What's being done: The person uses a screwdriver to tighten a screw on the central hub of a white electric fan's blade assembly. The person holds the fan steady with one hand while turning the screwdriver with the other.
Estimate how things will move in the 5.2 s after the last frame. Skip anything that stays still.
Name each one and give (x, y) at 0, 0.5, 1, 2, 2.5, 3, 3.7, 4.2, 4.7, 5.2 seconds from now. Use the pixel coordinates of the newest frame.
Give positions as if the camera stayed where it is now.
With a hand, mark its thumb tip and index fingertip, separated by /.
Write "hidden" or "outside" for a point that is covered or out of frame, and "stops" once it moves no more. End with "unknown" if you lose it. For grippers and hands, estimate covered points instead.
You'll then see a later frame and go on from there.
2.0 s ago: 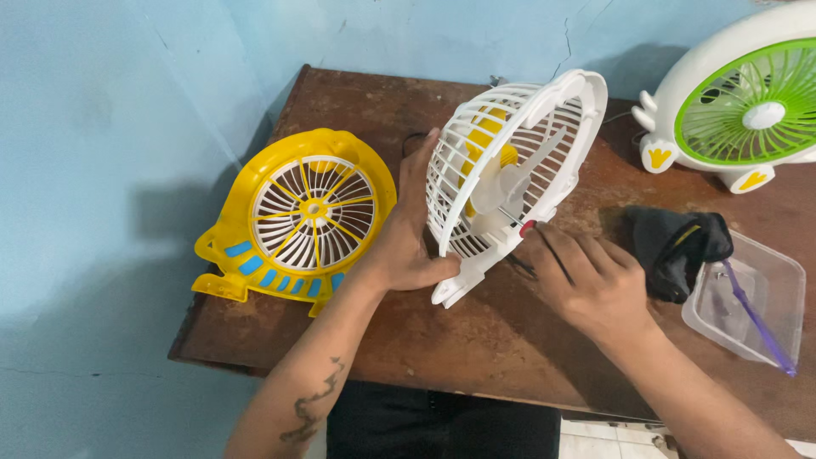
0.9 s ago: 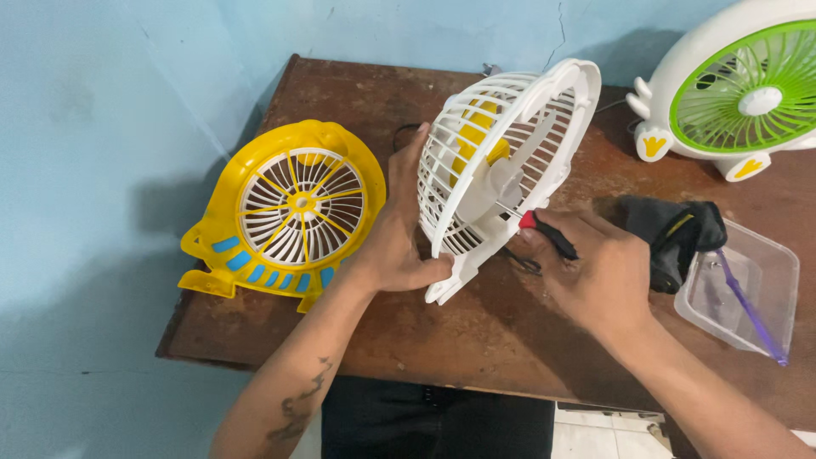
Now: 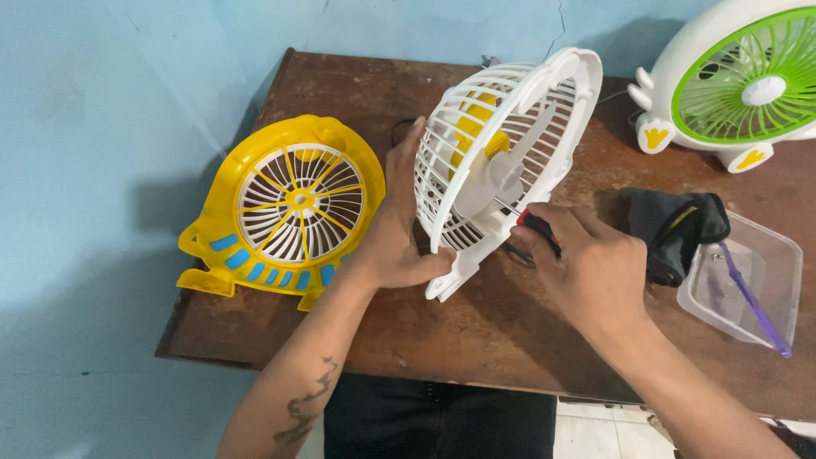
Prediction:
white fan housing with blades: (501, 163) (503, 164) (504, 168) (473, 136) (480, 140) (492, 153) (502, 144) (500, 151) (504, 156) (482, 165)
red and black screwdriver: (528, 221) (533, 221) (534, 222) (539, 151) (525, 176) (525, 182) (520, 199) (525, 193) (516, 197) (589, 187)
left hand: (454, 252)/(420, 134) (457, 254)/(419, 134) (466, 259)/(426, 130) (420, 204)/(385, 118) (429, 208)/(407, 128) (431, 216)/(404, 130) (397, 211)/(398, 123) (390, 218)/(400, 124) (400, 213)/(408, 119) (393, 200)/(358, 100)
right hand: (521, 233)/(538, 212) (524, 230)/(543, 200) (530, 230)/(538, 209) (465, 178)/(523, 148) (465, 189)/(511, 168) (472, 196)/(500, 184) (489, 198)/(517, 192) (471, 198)/(522, 182) (484, 198)/(516, 186) (560, 201)/(589, 174)

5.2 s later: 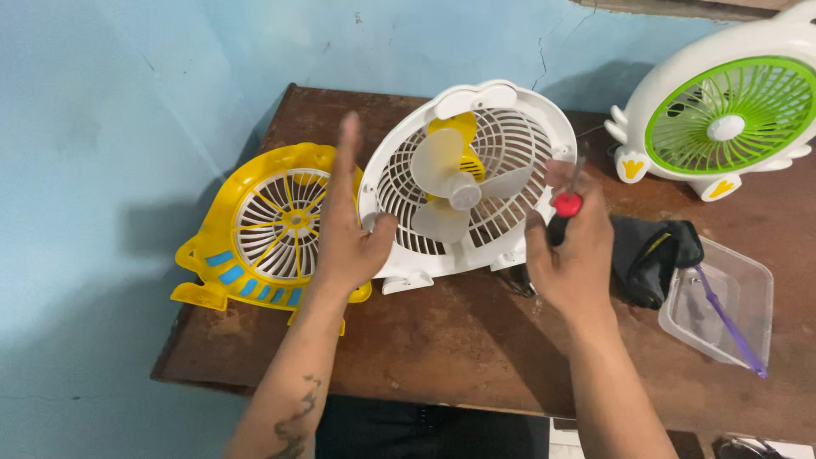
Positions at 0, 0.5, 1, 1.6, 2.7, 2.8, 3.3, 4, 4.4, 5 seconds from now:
white fan housing with blades: (467, 185) (463, 177) (454, 173) (468, 184) (472, 182) (469, 185) (471, 181) (470, 188) (471, 179) (426, 171)
red and black screwdriver: (566, 205) (550, 208) (514, 239) (510, 241) (504, 234) (504, 236) (500, 236) (503, 239) (504, 238) (508, 235)
left hand: (384, 217)/(350, 125) (494, 215)/(471, 165) (471, 206)/(454, 164) (452, 216)/(464, 179) (443, 208)/(470, 182) (440, 212)/(474, 181) (442, 215)/(473, 180) (441, 219)/(469, 184) (448, 214)/(467, 187) (381, 118)/(358, 67)
right hand: (541, 219)/(564, 193) (528, 224)/(541, 203) (513, 256)/(512, 223) (508, 262)/(517, 239) (501, 270)/(497, 239) (504, 274)/(498, 240) (497, 260)/(496, 236) (500, 260)/(508, 232) (506, 250)/(516, 240) (504, 254)/(521, 232)

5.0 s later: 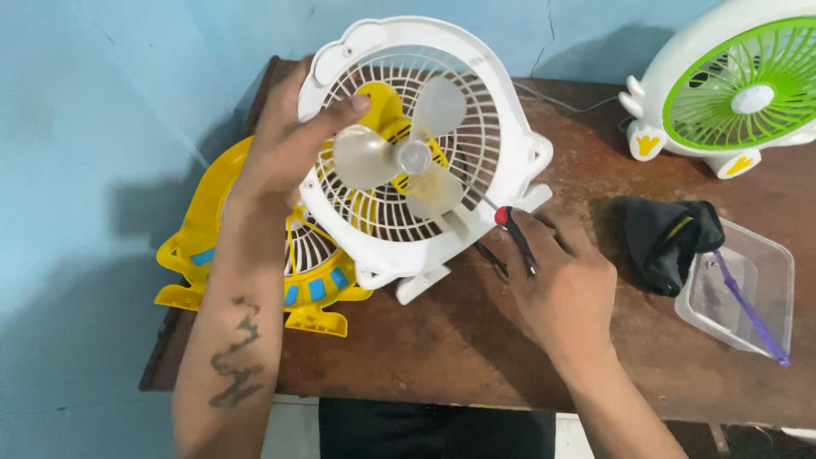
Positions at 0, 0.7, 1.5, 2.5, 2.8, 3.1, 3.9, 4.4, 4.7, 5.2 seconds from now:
white fan housing with blades: (414, 153) (441, 200) (452, 199) (446, 204) (448, 199) (450, 197) (451, 191) (452, 191) (452, 189) (447, 185)
red and black screwdriver: (506, 221) (521, 142) (520, 155) (496, 134) (486, 136) (489, 130) (498, 137) (501, 140) (498, 142) (484, 133)
left hand: (360, 93)/(331, 33) (386, 141)/(388, 86) (427, 238)/(458, 158) (429, 218)/(454, 167) (434, 213)/(448, 164) (440, 213)/(451, 162) (422, 225)/(443, 158) (425, 222)/(437, 174) (426, 227)/(445, 173) (426, 225)/(449, 160)
right hand: (502, 241)/(520, 217) (514, 150)/(540, 111) (498, 136)/(510, 114) (456, 157)/(496, 102) (462, 158)/(481, 113) (470, 145)/(496, 105) (479, 136)/(516, 109) (483, 137)/(519, 112) (479, 144)/(514, 115) (474, 143)/(489, 105)

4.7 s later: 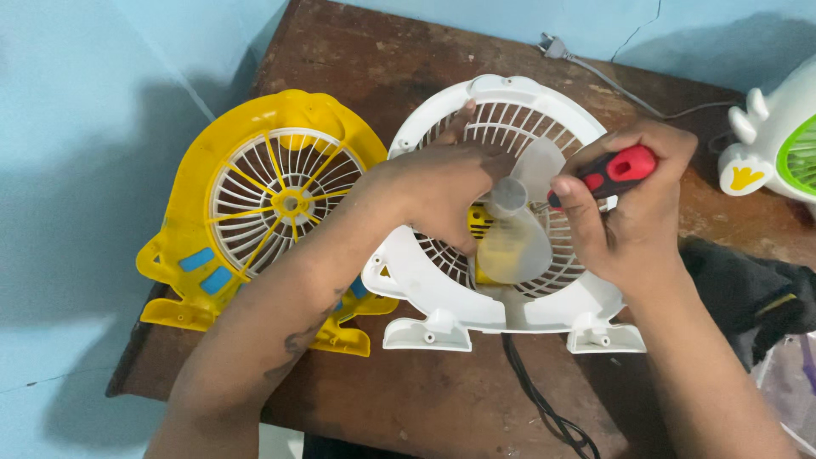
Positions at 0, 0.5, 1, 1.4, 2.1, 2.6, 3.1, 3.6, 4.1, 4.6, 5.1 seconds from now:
white fan housing with blades: (504, 212) (501, 211) (497, 213) (498, 212) (497, 217) (501, 211) (503, 216) (503, 212) (506, 216) (495, 192) (571, 178)
red and black screwdriver: (587, 182) (575, 175) (554, 178) (554, 158) (556, 181) (545, 164) (554, 162) (554, 188) (576, 180) (599, 173) (691, 236)
left hand: (464, 253)/(498, 188) (467, 257)/(508, 177) (496, 254)/(521, 188) (504, 241)/(538, 175) (502, 260)/(532, 186) (505, 257)/(515, 190) (499, 264)/(530, 199) (506, 247)/(514, 192) (507, 249)/(522, 182) (458, 113)/(446, 80) (505, 87)/(520, 43)
right hand: (559, 177)/(621, 152) (557, 185)/(593, 138) (551, 203)/(537, 156) (521, 182)/(554, 138) (555, 208)/(559, 167) (520, 190)/(516, 149) (537, 165)/(557, 146) (569, 203)/(549, 189) (525, 188)/(564, 158) (590, 168)/(625, 156) (702, 263)/(741, 251)

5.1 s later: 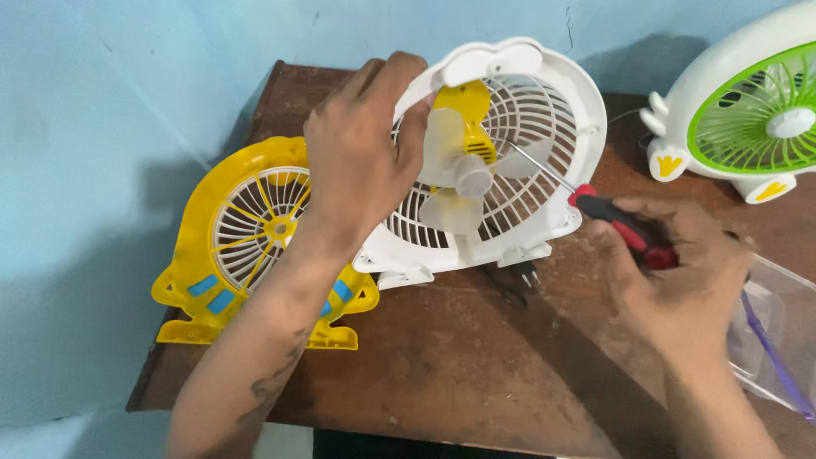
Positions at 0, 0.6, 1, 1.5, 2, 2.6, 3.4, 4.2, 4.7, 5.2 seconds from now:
white fan housing with blades: (478, 163) (480, 167) (473, 168) (480, 152) (439, 138) (445, 213) (451, 219) (450, 215) stops
red and black screwdriver: (590, 201) (542, 242) (522, 230) (521, 230) (535, 236) (549, 174) (503, 154) (481, 154) (471, 151) (476, 149)
left hand: (417, 104)/(418, 71) (407, 154)/(406, 97) (393, 203)/(410, 87) (472, 229)/(492, 176) (456, 220)/(456, 191) (456, 250)/(474, 209) (454, 252)/(478, 190) (479, 202)/(466, 144) (470, 202)/(467, 128) (473, 199)/(476, 124)
right hand: (601, 220)/(629, 207) (548, 265)/(556, 228) (520, 253)/(531, 221) (517, 257)/(531, 220) (530, 259)/(548, 225) (539, 187)/(559, 149) (486, 179)/(499, 132) (463, 183)/(472, 147) (458, 179)/(457, 135) (478, 160)/(458, 116)

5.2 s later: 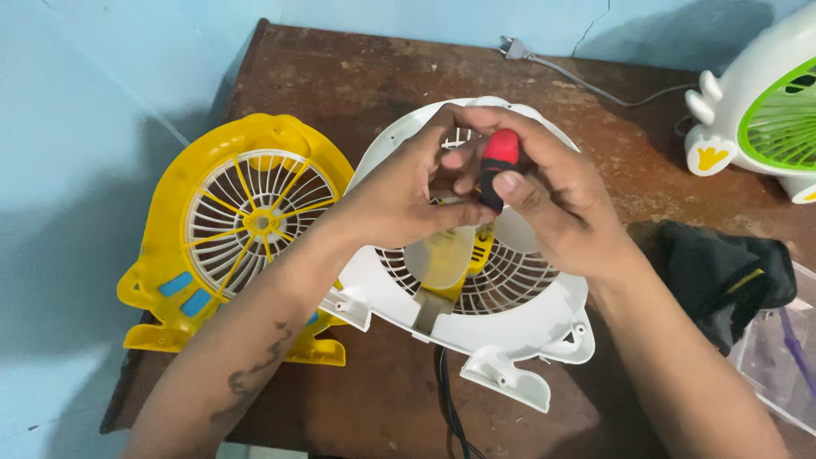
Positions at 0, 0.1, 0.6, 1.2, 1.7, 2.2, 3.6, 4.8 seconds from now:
red and black screwdriver: (496, 172) (493, 171) (497, 179) (497, 187) (498, 190) (503, 179) (495, 193) (485, 186)
left hand: (488, 220)/(497, 128) (480, 228)/(494, 127) (471, 233)/(501, 145) (486, 236)/(481, 141) (486, 232)/(478, 159) (500, 241)/(491, 136) (502, 226)/(481, 147) (489, 223)/(483, 154)
right hand: (497, 186)/(474, 127) (488, 192)/(469, 143) (465, 212)/(477, 165) (503, 198)/(485, 159) (490, 211)/(487, 168) (485, 203)/(487, 148) (492, 210)/(471, 172) (488, 211)/(489, 182)

